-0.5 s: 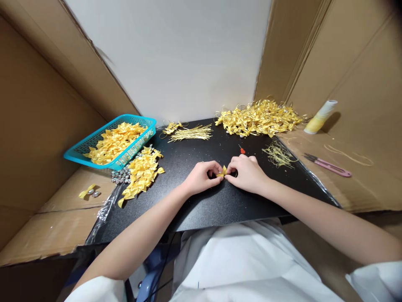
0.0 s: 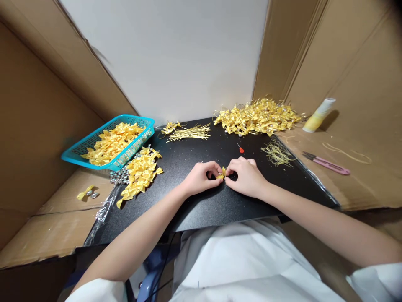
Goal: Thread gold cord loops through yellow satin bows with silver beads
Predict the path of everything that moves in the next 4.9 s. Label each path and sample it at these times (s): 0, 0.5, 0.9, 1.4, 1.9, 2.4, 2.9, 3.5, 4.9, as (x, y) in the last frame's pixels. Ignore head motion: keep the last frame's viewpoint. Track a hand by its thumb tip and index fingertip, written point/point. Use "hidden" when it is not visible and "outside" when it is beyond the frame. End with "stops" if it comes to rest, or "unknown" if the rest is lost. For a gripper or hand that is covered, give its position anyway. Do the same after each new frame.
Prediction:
left hand: (221, 181)/(221, 176) (223, 183)/(222, 178) (222, 183)/(222, 177) (222, 183)/(222, 177) (223, 179)/(222, 176) (223, 183)/(223, 177) (226, 174)/(227, 174) (222, 172)/(225, 172) (225, 172)/(228, 168)

